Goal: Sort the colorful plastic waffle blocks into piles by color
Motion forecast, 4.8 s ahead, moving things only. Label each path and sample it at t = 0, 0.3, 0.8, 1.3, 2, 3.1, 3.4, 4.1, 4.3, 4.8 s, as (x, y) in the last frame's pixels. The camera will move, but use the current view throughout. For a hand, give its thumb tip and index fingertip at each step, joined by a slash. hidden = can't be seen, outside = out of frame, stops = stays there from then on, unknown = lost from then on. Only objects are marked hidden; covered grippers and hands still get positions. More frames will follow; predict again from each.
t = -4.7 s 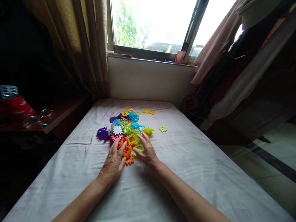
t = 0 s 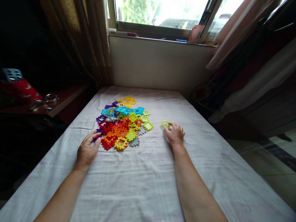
lime green solid waffle block: (148, 126) (148, 126) (147, 127) (170, 125) (169, 126) (169, 126) (169, 126) (169, 126) hidden hidden
lime green solid square block: (131, 135) (131, 135) (131, 135) (131, 135) (132, 136) (171, 127) stops
lime green frame block: (121, 143) (121, 143) (121, 143) (121, 143) (121, 143) (121, 143) (121, 143) (141, 129) (166, 124) (171, 130)
left hand: (99, 138)/(100, 135) (99, 138)/(100, 135) (100, 138)/(100, 135) (100, 138)/(100, 135) (100, 139)/(101, 135) (117, 148)/(119, 146) (118, 149)/(120, 148) (119, 150)/(121, 140) (119, 150)/(120, 141) (113, 144)/(113, 141)
right hand: (165, 127)/(167, 124) (164, 128)/(166, 126) (147, 130)/(148, 127) (170, 127)/(172, 127) (129, 141)/(134, 136) (140, 133)/(139, 132) (120, 151)/(120, 144) (146, 127)/(144, 128) (171, 123)/(169, 123) (152, 127)/(152, 124)

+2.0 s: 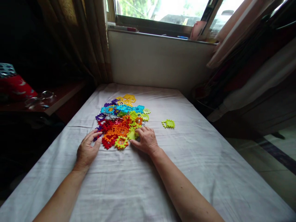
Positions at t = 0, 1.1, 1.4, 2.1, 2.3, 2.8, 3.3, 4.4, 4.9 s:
pile of colorful waffle blocks: (122, 122) (122, 122) (122, 122) (122, 122) (122, 122) (122, 122) (122, 122) (120, 120) (113, 126)
lime green solid square block: (133, 134) (172, 125) (172, 125) (172, 125) (172, 125) (172, 125) (172, 125) hidden hidden
lime green frame block: (122, 142) (122, 142) (122, 142) (141, 128) (166, 123) (172, 128) stops
lime green waffle block: hidden hidden hidden (134, 126) (134, 126) (134, 126) (137, 125) (170, 123) (170, 123)
gray solid square block: (135, 140) (135, 140) (135, 140) (135, 140) (135, 140) (135, 140) (135, 140) (135, 140) (136, 155)
left hand: (100, 138)/(101, 134) (117, 147)/(119, 145) (118, 148)/(120, 146) (120, 149)/(121, 138) (119, 148)/(120, 140) (113, 143)/(113, 140) (109, 141)/(109, 137) (107, 139)/(104, 127) (103, 138)/(99, 128)
right hand: (130, 140)/(134, 134) (141, 131)/(140, 131) (120, 150)/(121, 143) (147, 125)/(145, 127) (172, 122)/(169, 121) (153, 125)/(152, 122) (139, 127)/(140, 121) (128, 114)/(133, 109) (125, 135)/(127, 124)

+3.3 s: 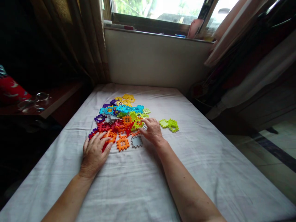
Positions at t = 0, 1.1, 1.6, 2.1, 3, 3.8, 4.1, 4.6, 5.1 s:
pile of colorful waffle blocks: (119, 122) (120, 121) (114, 128) stops
lime green waffle block: (138, 125) (171, 122) (171, 122) (171, 122) hidden hidden hidden hidden hidden
lime green waffle block: hidden hidden hidden (147, 135) (159, 124) (173, 123) stops
lime green lattice block: hidden hidden hidden hidden (128, 126) (128, 126) (128, 126) (129, 127) (141, 127)
gray solid square block: (136, 141) (136, 141) (139, 156) stops
left hand: (110, 143)/(110, 139) (107, 141)/(104, 129) (103, 140)/(98, 129) (120, 153)/(121, 142) (118, 152)/(121, 145) (120, 153)/(123, 147) stops
right hand: (140, 128)/(140, 122) (128, 115)/(132, 110) (126, 136)/(127, 125) (145, 129)/(146, 125) (161, 128)/(161, 128) (155, 127)/(153, 127) (139, 132)/(138, 127) (135, 132)/(137, 128) (145, 126)/(144, 125)

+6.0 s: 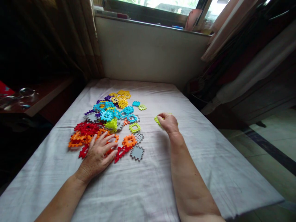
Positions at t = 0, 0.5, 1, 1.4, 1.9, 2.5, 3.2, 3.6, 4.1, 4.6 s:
lime green open square block: (135, 128) (135, 127) (169, 117) (168, 119) (168, 119) hidden hidden hidden hidden hidden
lime green solid waffle block: (111, 126) (111, 126) (111, 126) (111, 126) (112, 126) (166, 117) (165, 119) (165, 119) hidden hidden
lime green triangle block: hidden hidden hidden hidden hidden (112, 123) (112, 123) (111, 125) (169, 114) (168, 118)
left hand: (115, 151)/(117, 146) (115, 151)/(118, 146) (115, 151)/(117, 147) (113, 149)/(116, 144) (110, 146)/(113, 144) (109, 145)/(109, 143) (110, 146)/(112, 139) (109, 145)/(110, 141) (106, 144)/(108, 140) (108, 126)/(107, 116)
right hand: (158, 117)/(157, 118) (134, 129)/(138, 125) (166, 119)/(169, 116) (122, 127)/(122, 123) (115, 126)/(114, 125) (171, 113)/(171, 113) (124, 125)/(123, 123) (116, 127)/(115, 125) (173, 115)/(173, 115) (171, 114)/(171, 112)

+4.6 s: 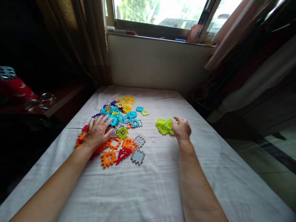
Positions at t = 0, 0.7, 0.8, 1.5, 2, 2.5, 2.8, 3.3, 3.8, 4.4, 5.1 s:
lime green lattice block: (122, 133) (126, 132) (134, 127) (173, 126) (173, 126) (173, 126) hidden hidden hidden hidden hidden
small lime green waffle block: hidden (114, 117) (114, 117) (111, 119) (109, 126) (132, 133) (142, 126) (171, 124) (172, 125) hidden hidden
lime green solid square block: hidden hidden hidden hidden (114, 123) (114, 123) (114, 123) (112, 123) (115, 123) (144, 130) (167, 116)
left hand: (112, 129)/(112, 120) (107, 137)/(105, 140) (107, 133)/(105, 136) (107, 123)/(107, 121) (109, 130)/(107, 127) (128, 132)/(127, 133) (130, 132)/(129, 125) (111, 125)/(110, 121) (110, 121)/(109, 120) (138, 129)/(138, 128) (121, 130)/(121, 127)
right hand: (173, 121)/(173, 118) (130, 131)/(128, 127) (138, 127)/(137, 122) (180, 124)/(179, 122) (173, 120)/(170, 119) (142, 128)/(141, 124) (146, 127)/(145, 125) (174, 120)/(173, 117) (178, 117)/(175, 117) (147, 131)/(146, 132) (171, 117)/(168, 116)

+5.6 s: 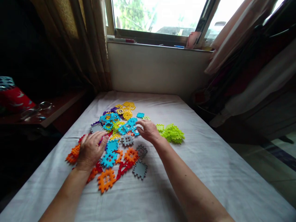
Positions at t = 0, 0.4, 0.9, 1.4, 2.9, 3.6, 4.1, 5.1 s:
lime green frame block: (118, 126) (118, 126) (119, 127) (164, 124) hidden (162, 127) (162, 127) hidden
lime green waffle piece: hidden hidden hidden (115, 128) (115, 128) (114, 128) (127, 128) (172, 130)
left hand: (106, 138)/(107, 135) (84, 137)/(87, 138) (86, 137)/(88, 138) stops
right hand: (138, 127)/(134, 124) (123, 133)/(126, 135) (120, 130)/(121, 125) (163, 126)/(165, 123) (149, 125)/(147, 122) (116, 128)/(115, 127) (134, 130)/(133, 130) (147, 121)/(150, 120)

